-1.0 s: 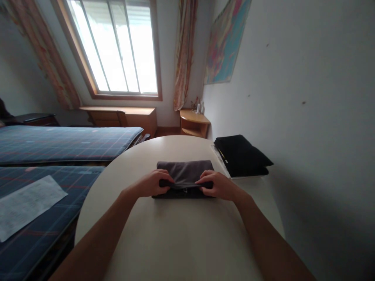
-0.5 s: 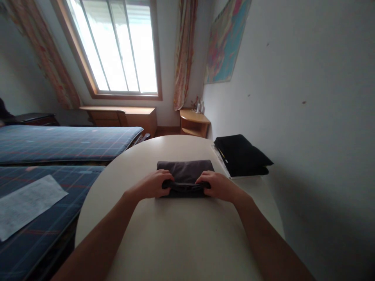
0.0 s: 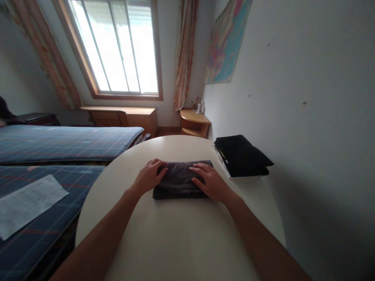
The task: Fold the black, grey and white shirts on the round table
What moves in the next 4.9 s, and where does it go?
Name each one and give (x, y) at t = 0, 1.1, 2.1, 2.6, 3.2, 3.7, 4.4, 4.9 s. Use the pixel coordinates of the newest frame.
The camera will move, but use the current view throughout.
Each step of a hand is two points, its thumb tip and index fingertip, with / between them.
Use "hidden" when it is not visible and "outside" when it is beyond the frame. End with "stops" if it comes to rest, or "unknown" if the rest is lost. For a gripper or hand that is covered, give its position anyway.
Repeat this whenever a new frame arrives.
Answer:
grey shirt: (182, 180) (185, 180) (186, 184) (194, 203) (202, 193) (201, 196) (211, 171) (237, 136)
left hand: (167, 169)/(167, 166) (182, 180)/(179, 164) (162, 168)/(161, 162) (186, 182)/(183, 169) (191, 190)/(193, 177) (187, 186)/(185, 179) (182, 180)/(179, 170) (181, 182)/(179, 171)
right hand: (193, 179)/(189, 170) (184, 175)/(190, 163) (201, 168)/(203, 165) (199, 174)/(199, 177) (208, 175)/(213, 175) (203, 175)/(208, 176) (207, 151)/(202, 147) (236, 119)/(235, 115)

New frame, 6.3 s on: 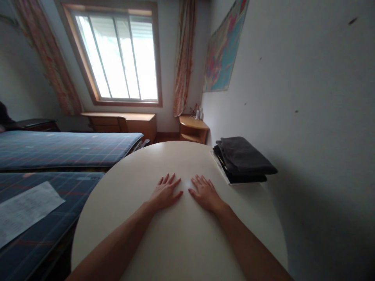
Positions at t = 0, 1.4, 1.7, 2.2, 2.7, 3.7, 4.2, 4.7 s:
grey shirt: (245, 155) (247, 154) (238, 149) (211, 155) (219, 195) (221, 184) (204, 218) (185, 255)
left hand: (182, 193)/(181, 179) (182, 192)/(181, 179) (181, 191)/(180, 178) (176, 165)/(163, 144) (145, 140)/(149, 145) (164, 141)/(164, 142) unknown
right hand: (189, 189)/(191, 179) (233, 154)/(234, 153) (249, 128)/(249, 128) (259, 66)/(250, 75) (239, 125)/(240, 131) (270, 112)/(260, 106) unknown

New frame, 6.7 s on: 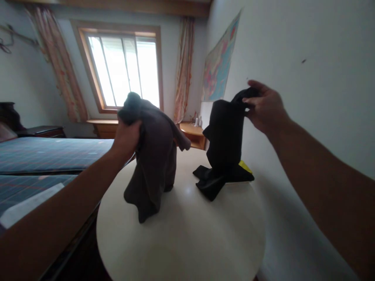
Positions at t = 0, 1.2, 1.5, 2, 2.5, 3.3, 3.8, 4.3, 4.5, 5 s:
plain black shirt: (224, 144) (199, 137) (212, 171) (191, 186) (191, 189) (160, 133) (176, 176) (164, 180) stops
black shirt with yellow and white print: (241, 172) (241, 172) (241, 172) (241, 172) (241, 172) (241, 172) (234, 162) (240, 169) (246, 174) (256, 187)
right hand: (244, 101)/(248, 80) (235, 79)/(233, 71) (187, 94)/(187, 91) (202, 212)/(201, 203) (206, 218)/(202, 206) (218, 165)/(218, 159) (228, 169)/(228, 168) unknown

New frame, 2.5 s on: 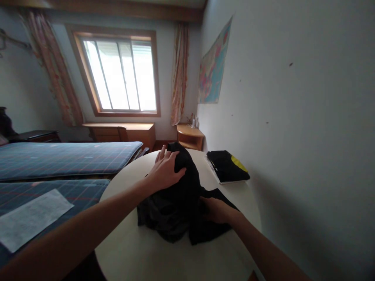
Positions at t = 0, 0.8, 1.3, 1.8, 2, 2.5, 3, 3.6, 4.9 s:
plain black shirt: (186, 190) (152, 137) (171, 178) (158, 182) stops
black shirt with yellow and white print: (229, 164) (229, 164) (227, 162) (231, 168) (234, 173) (233, 184) (230, 189) (229, 185) (175, 106)
left hand: (184, 169)/(179, 152) (137, 120)/(132, 110) (161, 180)/(159, 160) (177, 177)/(173, 168) (189, 179)/(184, 164) (210, 163)/(209, 166) (194, 112)/(193, 116) (217, 130)/(211, 130) (165, 91)/(163, 86)
right hand: (202, 218)/(199, 207) (213, 166)/(214, 160) (224, 169)/(224, 168) unknown

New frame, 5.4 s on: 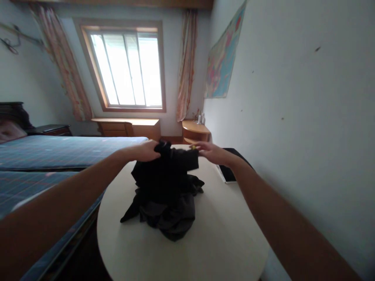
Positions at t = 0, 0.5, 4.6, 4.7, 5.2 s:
black shirt with yellow and white print: (166, 168) (197, 188) (197, 188) (197, 188) hidden
black shirt: (233, 166) (236, 162) (163, 122) (170, 167) (170, 185)
left hand: (163, 153)/(161, 152) (172, 196)/(181, 185) (158, 100)/(151, 84) (167, 151)/(176, 141) (176, 177)/(176, 172)
right hand: (195, 153)/(188, 148) (227, 168)/(230, 167) (184, 145)/(180, 141) (193, 176)/(188, 173) (228, 175)/(228, 173)

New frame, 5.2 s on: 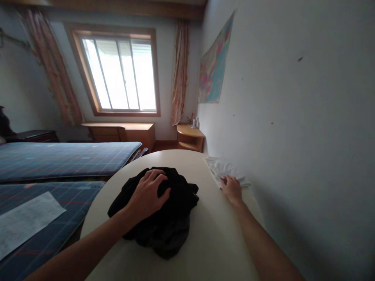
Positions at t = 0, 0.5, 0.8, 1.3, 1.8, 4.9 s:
white shirt: (226, 171) (224, 177) (222, 182) (216, 183) (213, 177) (150, 163)
left hand: (168, 187)/(168, 181) (159, 160)/(164, 148) (197, 168)/(201, 157) (209, 154)/(200, 156) (213, 127)/(212, 126) (159, 140)/(156, 137)

